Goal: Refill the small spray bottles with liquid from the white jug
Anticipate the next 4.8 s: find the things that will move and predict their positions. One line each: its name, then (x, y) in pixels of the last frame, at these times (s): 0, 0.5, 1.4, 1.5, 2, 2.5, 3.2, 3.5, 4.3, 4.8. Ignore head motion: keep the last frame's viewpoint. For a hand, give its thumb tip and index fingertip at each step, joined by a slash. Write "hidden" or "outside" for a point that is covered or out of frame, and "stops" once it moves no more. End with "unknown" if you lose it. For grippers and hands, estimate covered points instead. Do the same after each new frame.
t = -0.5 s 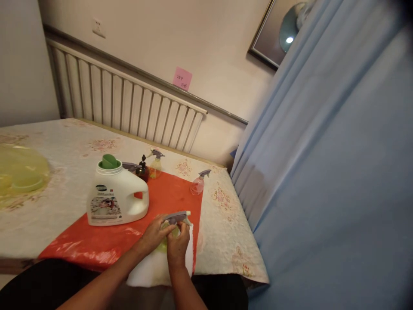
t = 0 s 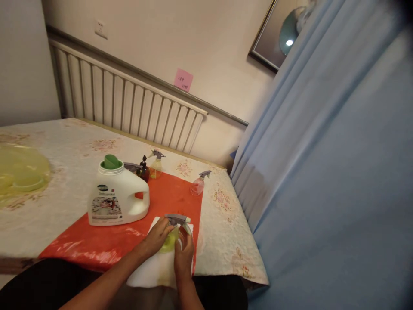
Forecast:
right hand: (179, 238)/(185, 225) (184, 218)/(181, 211) (175, 218)/(169, 221) (174, 218)/(169, 221) (175, 219)/(170, 221) (182, 220)/(166, 222) (175, 224)/(175, 224) (174, 222)/(174, 222) (174, 226)/(171, 222) (170, 224)/(174, 225)

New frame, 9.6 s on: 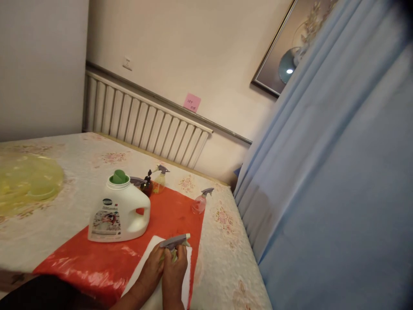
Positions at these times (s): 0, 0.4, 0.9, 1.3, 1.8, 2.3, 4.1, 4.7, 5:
small yellow spray bottle with grey and white trigger: (168, 256) (168, 255) (168, 256) (166, 259) (168, 256) (167, 244) (188, 197) stops
left hand: (170, 253)/(173, 246) (168, 254)/(172, 246) (168, 255)/(171, 248) (170, 254)/(173, 245) (161, 270)/(174, 245) (168, 251)/(170, 232) (182, 219)/(184, 214) (155, 262)/(159, 254) (156, 264)/(159, 256)
right hand: (170, 251)/(170, 246) (170, 251)/(169, 247) (169, 251)/(169, 249) (173, 255)/(175, 247) (190, 260)/(185, 255) (189, 260)/(183, 258) unknown

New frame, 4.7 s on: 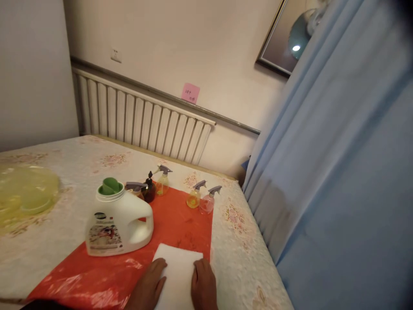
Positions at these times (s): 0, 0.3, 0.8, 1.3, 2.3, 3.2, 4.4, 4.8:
left hand: (163, 274)/(167, 264) (165, 276)/(167, 266) (164, 276)/(167, 267) (164, 277)/(167, 268) (164, 277)/(166, 268) (164, 277)/(167, 268) (163, 260)/(163, 260) (162, 265)/(164, 261)
right hand: (199, 270)/(193, 271) (199, 270)/(193, 271) (199, 270)/(193, 272) (200, 270)/(193, 272) (199, 270)/(193, 271) (199, 269)/(194, 271) (193, 246)/(191, 250) (137, 202)/(142, 193)

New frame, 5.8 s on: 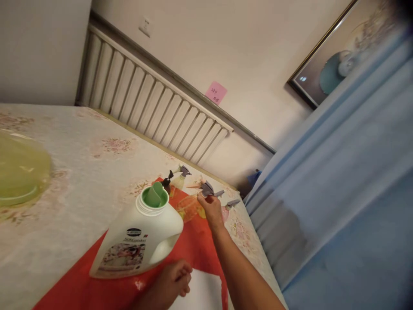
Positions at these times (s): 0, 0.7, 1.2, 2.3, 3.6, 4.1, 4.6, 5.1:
ribbed clear yellow bottle: (188, 208) (203, 280) (202, 289) (194, 302) (206, 301) (203, 302) (205, 301) (207, 298)
grey spray head with orange trigger: (206, 189) (244, 265) hidden (234, 295) (255, 291) (247, 295) (251, 290) (254, 289)
left hand: (193, 274)/(190, 275) (192, 269)/(207, 262) (191, 265)/(208, 277) (191, 264)/(209, 279) (193, 280)/(206, 276) (192, 269)/(208, 286) (192, 271)/(206, 284) (194, 293)/(205, 280)
right hand: (199, 195)/(197, 198) (227, 265)/(224, 269) unknown

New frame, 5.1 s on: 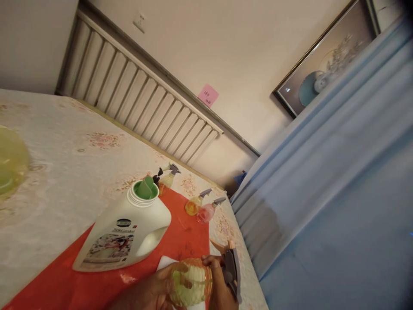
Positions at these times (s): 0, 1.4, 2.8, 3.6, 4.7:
ribbed clear yellow bottle: (190, 282) (188, 266) (175, 272) (171, 282) (159, 290)
grey spray head with orange trigger: (230, 267) hidden (187, 231) stops
left hand: (179, 280)/(190, 269) (174, 257)/(187, 260) (159, 276)/(173, 260) outside/(172, 256) outside/(167, 269)

